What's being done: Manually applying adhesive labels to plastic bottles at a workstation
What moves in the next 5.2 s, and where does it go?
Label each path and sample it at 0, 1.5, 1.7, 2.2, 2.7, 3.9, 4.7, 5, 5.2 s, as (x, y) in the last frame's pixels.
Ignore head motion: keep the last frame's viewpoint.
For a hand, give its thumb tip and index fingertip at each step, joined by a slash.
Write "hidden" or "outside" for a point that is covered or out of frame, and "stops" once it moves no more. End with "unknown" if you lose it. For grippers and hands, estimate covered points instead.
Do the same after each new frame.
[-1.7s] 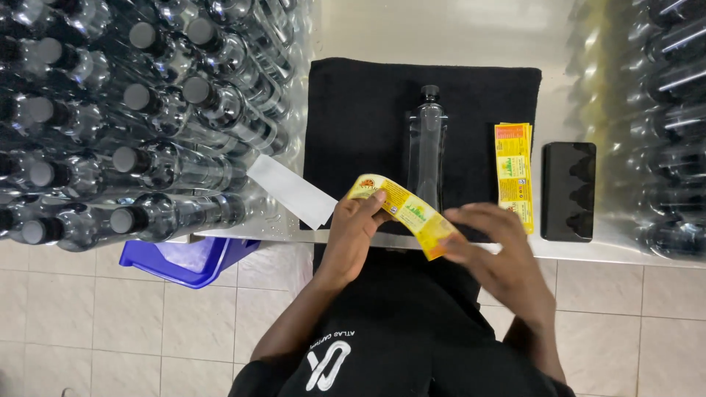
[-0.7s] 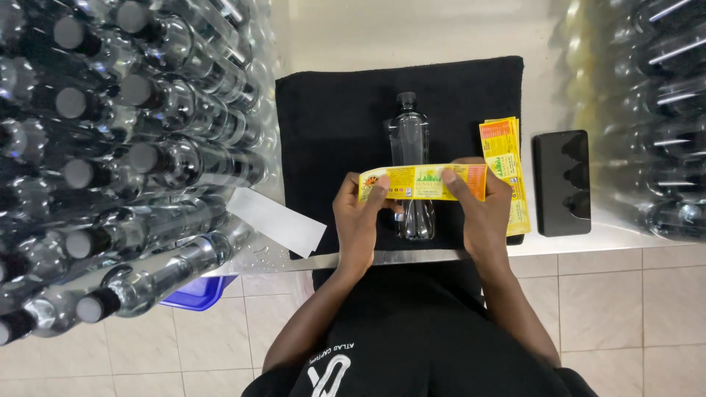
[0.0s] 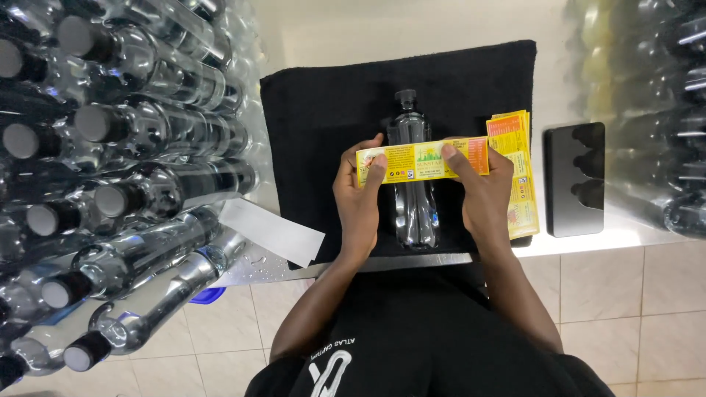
clear plastic bottle with black cap: (414, 180) (414, 180) (414, 180) (419, 183) (491, 251) (439, 241) (439, 249) (437, 244) (440, 237)
yellow adhesive label: (422, 161) (424, 161) (424, 161) (425, 160) (469, 235) (454, 250) (444, 236) (437, 234) (437, 230)
left hand: (384, 157)/(379, 150) (387, 160)/(381, 150) (389, 159)/(382, 150) (401, 161)/(398, 166) (461, 258)/(434, 239) (387, 250)/(421, 180) (470, 256)/(450, 182) (460, 253)/(438, 179) (471, 248)/(443, 180)
right hand: (447, 149)/(451, 151) (448, 150)/(452, 154) (448, 151)/(451, 156) (437, 154)/(442, 163) (453, 274)/(448, 201) (413, 246)/(462, 207) (446, 270)/(412, 246) (434, 279)/(427, 238) (444, 270)/(438, 238)

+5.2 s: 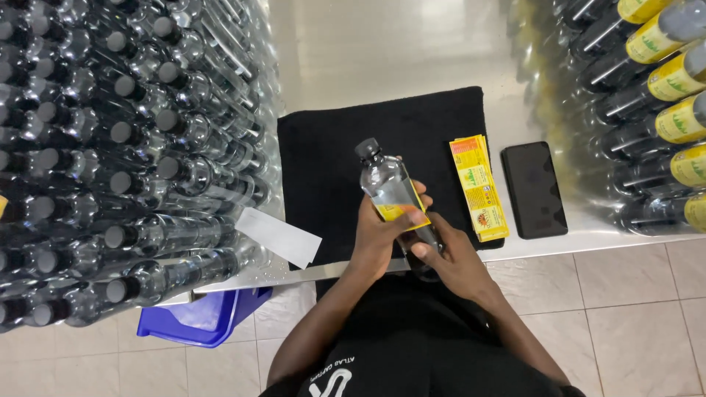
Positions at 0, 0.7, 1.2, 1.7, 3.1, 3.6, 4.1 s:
clear plastic bottle with black cap: (398, 206) (398, 204) (407, 197) (421, 189) hidden hidden hidden
yellow adhesive label: (403, 213) (405, 216) (411, 208) (417, 205) hidden hidden hidden
left hand: (423, 214)/(405, 174) (417, 198)/(400, 162) (442, 233)/(421, 189) (450, 217)/(399, 158) (348, 245)/(336, 237) stops
right hand: (410, 245)/(410, 229) (395, 253)/(425, 210) (407, 247)/(439, 209) (412, 218)/(434, 185) unknown

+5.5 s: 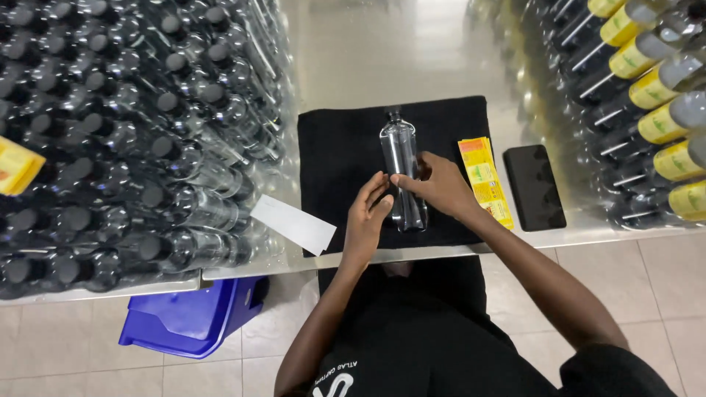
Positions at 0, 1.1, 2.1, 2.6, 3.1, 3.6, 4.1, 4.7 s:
clear plastic bottle with black cap: (403, 171) (383, 164) (412, 165) (418, 162) stops
left hand: (390, 198)/(380, 173) (382, 189)/(362, 167) (409, 193)/(395, 167) (400, 190)/(392, 169) (427, 204)/(423, 182) (403, 190)/(413, 171) (455, 331)/(464, 322) (458, 269)/(471, 206)
right hand: (389, 178)/(413, 174) (388, 192)/(393, 170) (414, 190)/(423, 168) (426, 190)/(433, 169) (326, 217)/(332, 189) (400, 281)/(396, 233) (434, 262)/(377, 274) (474, 219)/(488, 197)

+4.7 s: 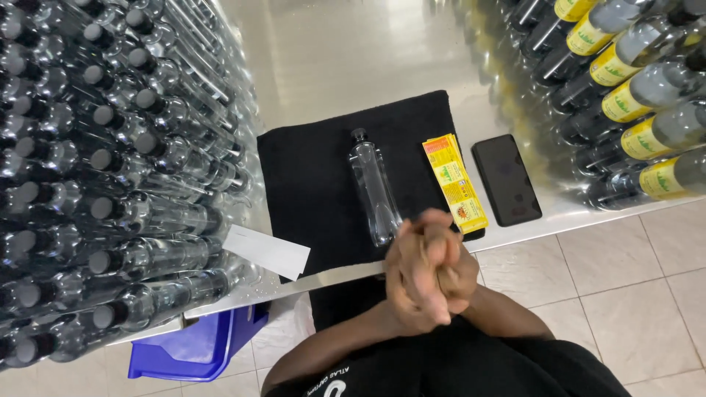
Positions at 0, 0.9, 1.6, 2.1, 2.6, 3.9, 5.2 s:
yellow adhesive label: (455, 183) (455, 183) (455, 183) (455, 183) (455, 183) (448, 175) (433, 199)
left hand: (421, 297)/(426, 232) (381, 261)/(397, 198) (409, 270)/(396, 196) (458, 306)/(467, 231) (388, 240)/(347, 180) (375, 215)/(377, 199) (407, 210)/(404, 200)
right hand: (438, 237)/(445, 217) (385, 308)/(357, 243) (380, 307)/(387, 242) (504, 218)/(471, 155) (393, 278)/(382, 225) (461, 192)/(462, 189) (416, 214)/(428, 188)

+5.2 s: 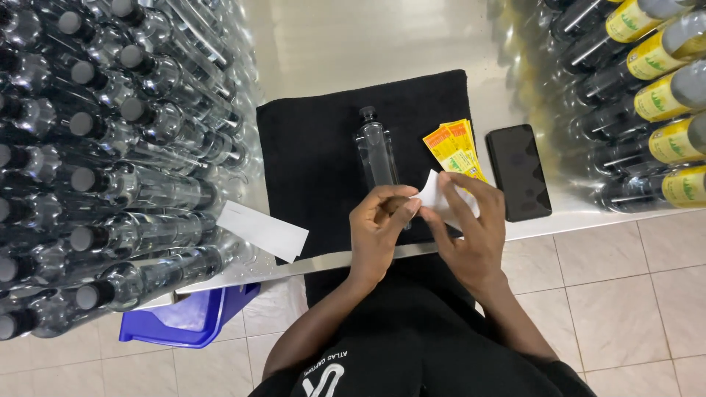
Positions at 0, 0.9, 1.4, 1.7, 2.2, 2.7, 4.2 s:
yellow adhesive label: (447, 193) (380, 194) (432, 212) (437, 196) (430, 218) (436, 206) (339, 210)
white label backing strip: (435, 193) (379, 186) (428, 246) (441, 204) (414, 223) (308, 201) (278, 221)
left hand: (415, 201)/(413, 190) (351, 177)/(334, 162) (411, 208)/(398, 185) (429, 255)/(430, 205) (418, 231)/(422, 211) (249, 198)/(258, 191) (343, 196)/(336, 186)
right hand: (425, 206)/(441, 180) (459, 248)/(448, 247) (456, 201)/(454, 196) (480, 192)/(470, 190) (429, 229)/(427, 223) (517, 207)/(514, 206) (443, 239)/(446, 234)

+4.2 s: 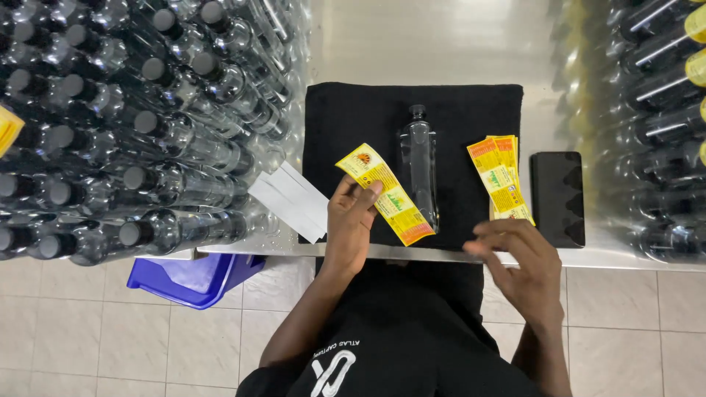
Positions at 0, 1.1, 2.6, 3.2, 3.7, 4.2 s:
yellow adhesive label: (386, 194) (405, 218) (425, 190) (425, 162) stops
left hand: (380, 185)/(373, 175) (392, 203)/(379, 192) (403, 186)/(395, 177) (404, 156)/(395, 138) stops
right hand: (471, 248)/(475, 243) (486, 211)/(482, 223) (447, 192)/(454, 187) (450, 166)/(456, 166) (449, 161)/(453, 158) (450, 163)/(453, 160)

